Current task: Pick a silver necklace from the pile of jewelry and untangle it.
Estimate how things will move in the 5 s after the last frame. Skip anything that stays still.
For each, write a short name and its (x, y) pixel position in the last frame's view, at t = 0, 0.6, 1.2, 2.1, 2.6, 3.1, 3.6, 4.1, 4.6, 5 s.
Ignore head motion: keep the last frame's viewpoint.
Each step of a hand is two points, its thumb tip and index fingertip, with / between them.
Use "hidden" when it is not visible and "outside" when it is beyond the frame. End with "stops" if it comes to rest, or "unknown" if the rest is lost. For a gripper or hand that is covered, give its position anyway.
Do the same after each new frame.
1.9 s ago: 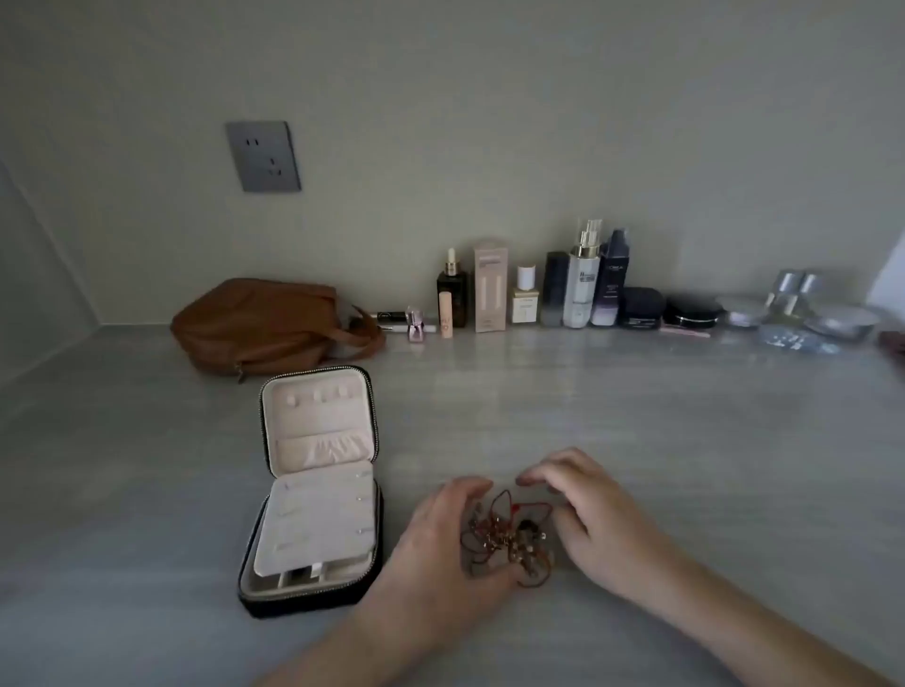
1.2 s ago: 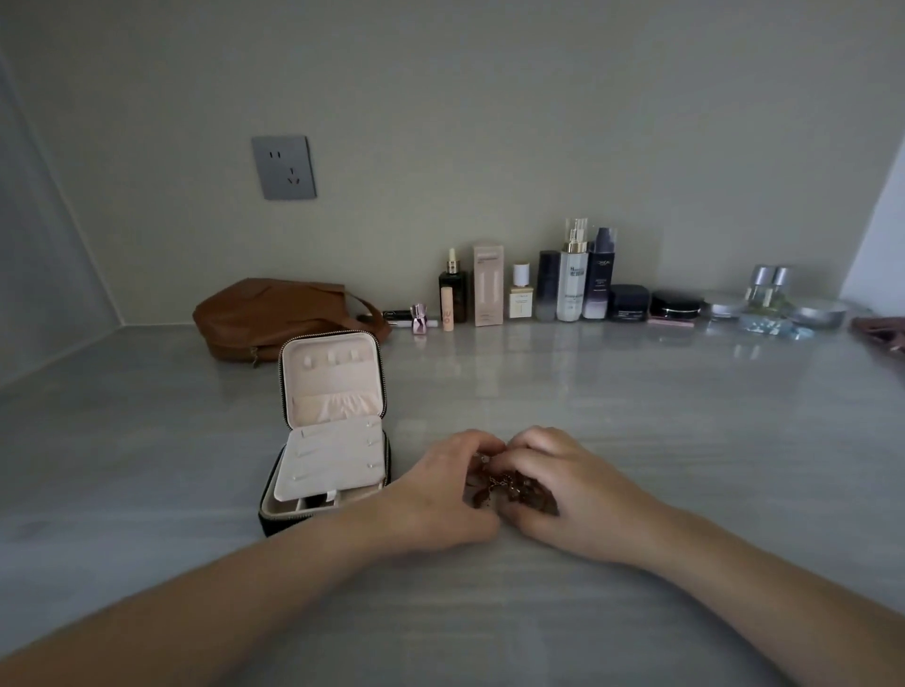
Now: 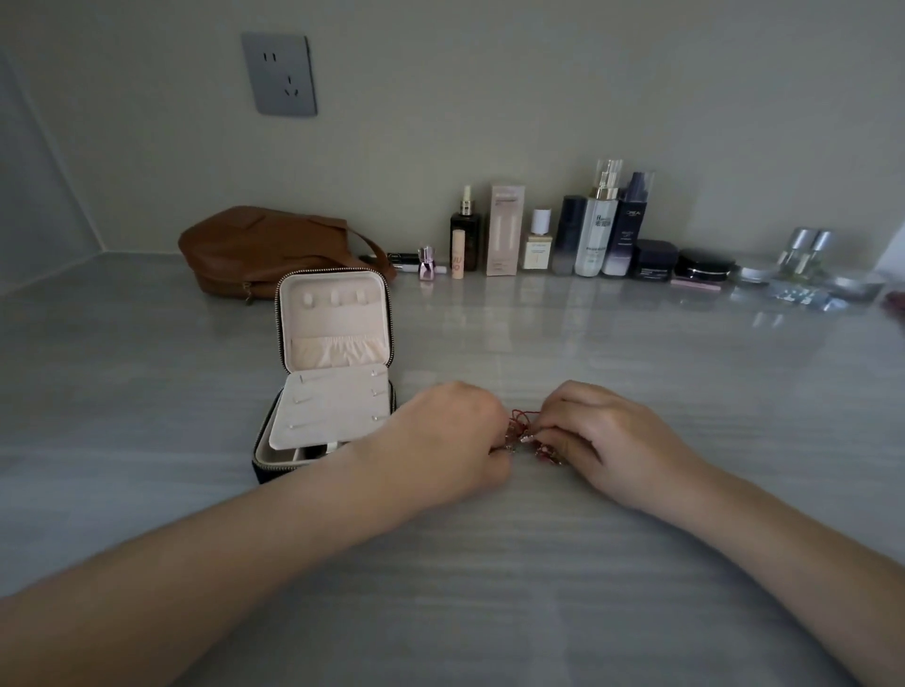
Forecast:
silver necklace with round pendant: (518, 439) (508, 416) (527, 378) (566, 344) (547, 356) (599, 326) (551, 394) (555, 401) (543, 433) (570, 388)
tangle of jewelry with red cord: (523, 436) (545, 436) (545, 436) (545, 436) (545, 436) (545, 436) (514, 430) (516, 446) stops
left hand: (512, 431)/(504, 426) (516, 385)/(515, 404) (563, 312)/(568, 337) (525, 372)/(531, 390) (500, 342)/(516, 359) (509, 356)/(509, 384) (503, 325)/(516, 344) (524, 397)/(525, 387) (521, 380)/(529, 362) (523, 420)/(532, 414)
right hand: (534, 429)/(526, 437) (499, 407)/(506, 401) (537, 328)/(536, 322) (637, 285)/(644, 288) (606, 323)/(599, 318) (698, 245)/(711, 252) (589, 331)/(584, 328) (539, 358)/(548, 374) (512, 407)/(521, 409) (560, 339)/(559, 354)

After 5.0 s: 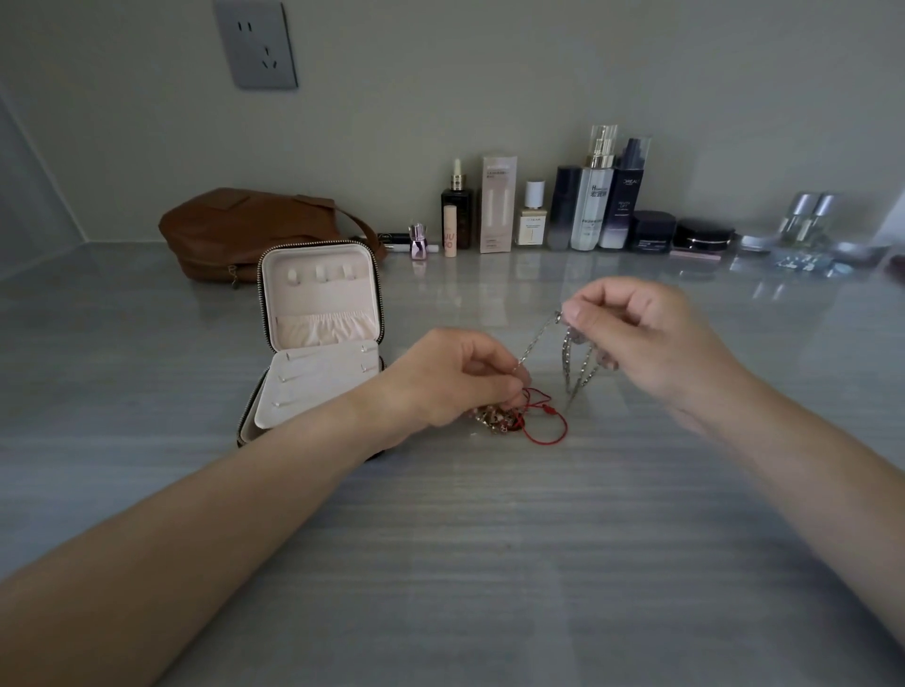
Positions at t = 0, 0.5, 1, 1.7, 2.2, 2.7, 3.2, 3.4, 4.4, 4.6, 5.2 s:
silver necklace with round pendant: (568, 354) (581, 323) (563, 346) (528, 329) (537, 263) (554, 278) (536, 340) (536, 341) (551, 345) (545, 344) (529, 345)
left hand: (520, 390)/(529, 383) (497, 312)/(503, 340) (492, 320)/(491, 304) (550, 286)/(558, 294) (501, 280)/(501, 292) (476, 298)/(478, 301) (440, 338)/(440, 335) (440, 327)/(437, 326) (482, 336)/(478, 327) (477, 334)/(474, 336) (450, 332)/(443, 328)
right hand: (557, 304)/(556, 318) (579, 281)/(573, 288) (546, 270)/(545, 278) (550, 240)/(555, 243) (633, 225)/(639, 228) (663, 242)/(665, 245) (632, 323)/(641, 322) (634, 335)/(645, 346) (652, 337)/(663, 343) (647, 334)/(659, 342) (648, 311)/(657, 326)

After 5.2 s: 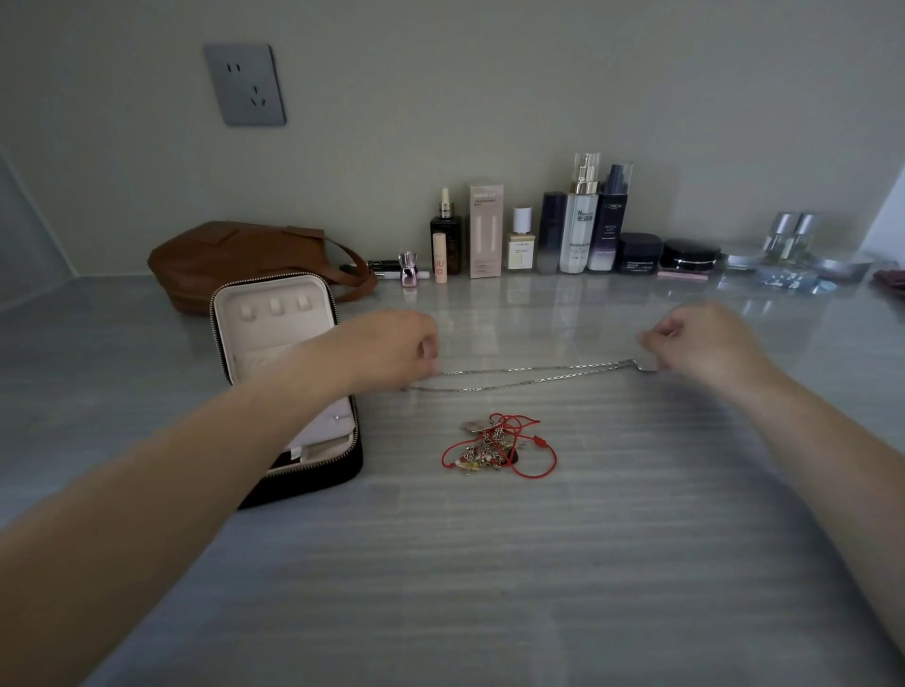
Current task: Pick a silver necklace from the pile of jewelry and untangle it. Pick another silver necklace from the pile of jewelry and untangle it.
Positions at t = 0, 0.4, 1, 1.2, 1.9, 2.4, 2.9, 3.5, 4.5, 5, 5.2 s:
silver necklace with pink charm: hidden hidden hidden hidden hidden (496, 402) (495, 397) (502, 430) (529, 349) stops
tangle of jewelry with red cord: (496, 446) (496, 446) (489, 445) (499, 442) (504, 455) (475, 456) stops
left hand: (442, 363)/(435, 360) (407, 408)/(392, 422) (492, 403)/(480, 399) (495, 447)/(477, 437) (489, 429)/(494, 416) (496, 392)/(495, 388) (480, 350)/(497, 362) (480, 379)/(491, 372) (495, 366)/(501, 400) (489, 401)/(494, 385) (479, 387)/(482, 393)
right hand: (639, 336)/(649, 351) (497, 394)/(505, 395) (504, 468)/(509, 455) (515, 449)/(523, 450) (517, 423)/(519, 430) (500, 403)/(493, 381) (500, 378)/(504, 384) (500, 423)/(492, 418) (590, 307)/(589, 314) (610, 297)/(617, 304) (616, 299)/(614, 304)

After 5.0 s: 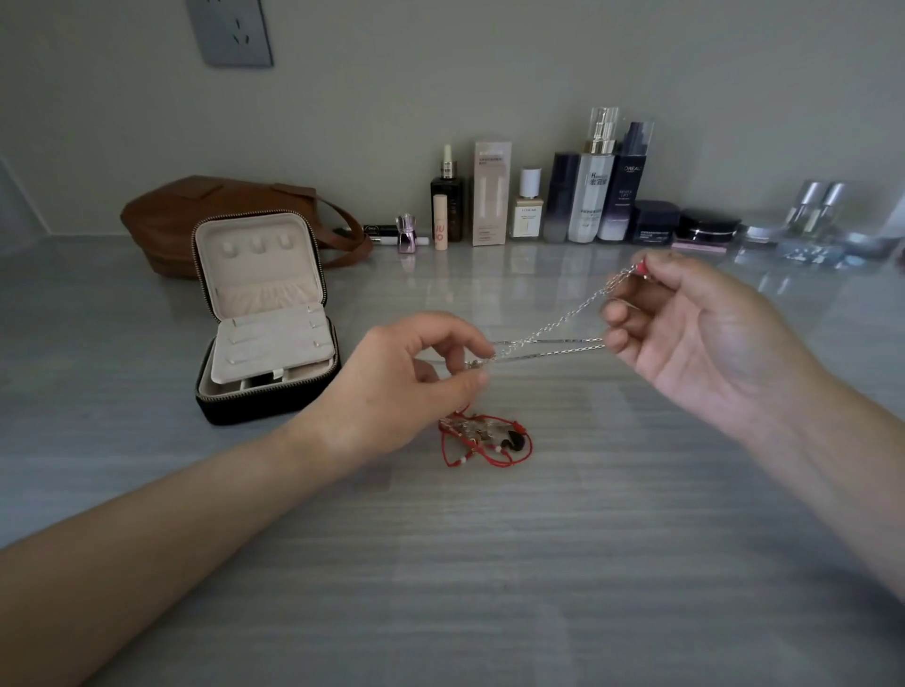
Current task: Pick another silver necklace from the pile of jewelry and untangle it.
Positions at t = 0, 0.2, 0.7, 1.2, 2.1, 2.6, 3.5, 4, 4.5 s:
silver necklace with pink charm: (549, 327) (546, 320) (550, 306) (511, 317) (548, 262) (564, 307) (582, 306) (525, 372) (534, 336)
tangle of jewelry with red cord: (482, 438) (482, 438) (482, 438) (482, 438) (482, 438) (443, 428) (435, 419) (441, 428) (455, 431)
necklace with gold and black swan pendant: (515, 441) (515, 441) (515, 441) (515, 441) (515, 441) (441, 436) hidden hidden hidden
left hand: (491, 373)/(499, 356) (481, 357)/(484, 364) (429, 315)/(442, 346) (480, 355)/(476, 354) (449, 304)/(460, 356) (441, 312)/(452, 350) (403, 227)/(426, 240) (493, 300)/(518, 325) (485, 331)/(506, 355)
right hand: (633, 258)/(642, 265) (642, 259)/(640, 266) (627, 277)/(634, 282) (535, 207)/(541, 222) (678, 168)/(686, 171) (714, 225)/(736, 240) (644, 222)/(652, 235) (522, 340)/(516, 331) (552, 288)/(547, 306)

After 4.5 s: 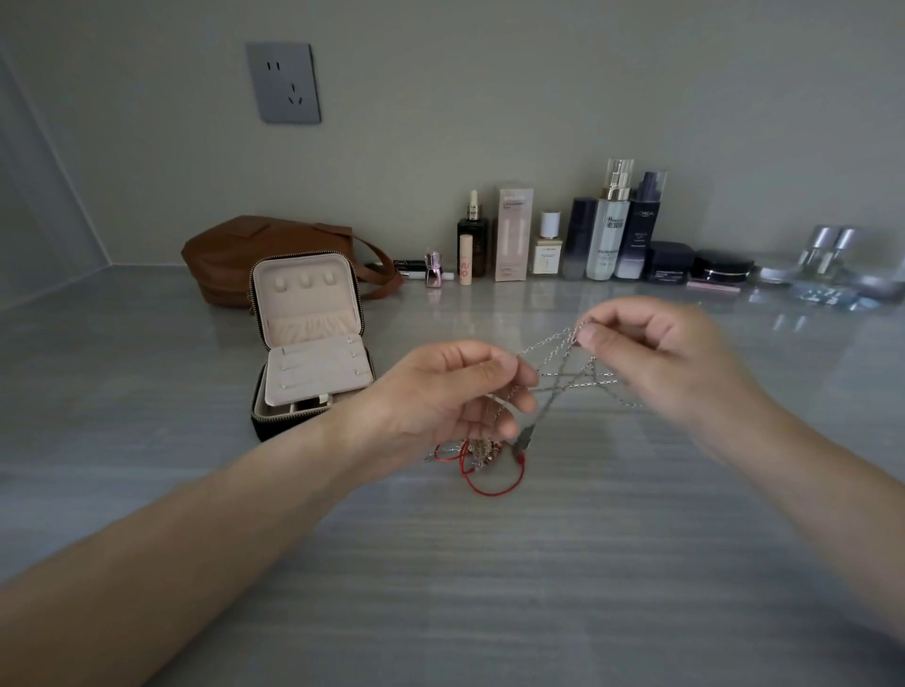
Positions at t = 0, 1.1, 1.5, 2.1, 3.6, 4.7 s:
silver necklace with pink charm: (559, 371) (516, 382) (510, 392) (553, 337) (553, 348) (546, 355)
left hand: (516, 366)/(533, 388) (434, 295)/(448, 307) (504, 261)/(517, 280) (523, 149)/(540, 152) (418, 328)/(414, 337) (469, 380)/(470, 384)
right hand: (574, 328)/(570, 344) (641, 400)/(632, 399) (583, 416)/(584, 411) (540, 426)/(542, 429) (677, 339)/(673, 347) (616, 323)/(624, 330)

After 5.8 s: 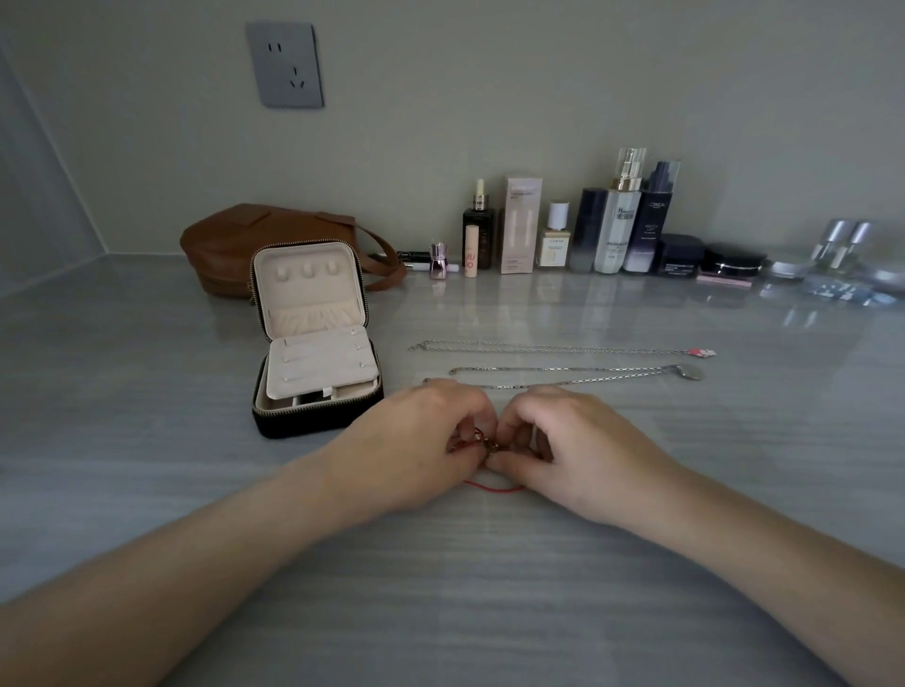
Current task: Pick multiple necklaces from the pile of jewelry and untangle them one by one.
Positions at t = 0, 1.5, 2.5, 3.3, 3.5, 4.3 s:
necklace with gold and black swan pendant: (488, 443) (539, 416) (558, 413) (555, 417) (561, 458) (551, 467)
left hand: (486, 445)/(496, 437) (506, 421)/(509, 417) (470, 372)/(474, 397) (502, 424)/(508, 418) (505, 425)/(508, 418) (495, 418)/(502, 414)
right hand: (478, 458)/(492, 446) (521, 382)/(510, 395) (537, 384)/(526, 400) (534, 394)/(531, 395) (527, 436)/(533, 437) (525, 393)/(530, 401)

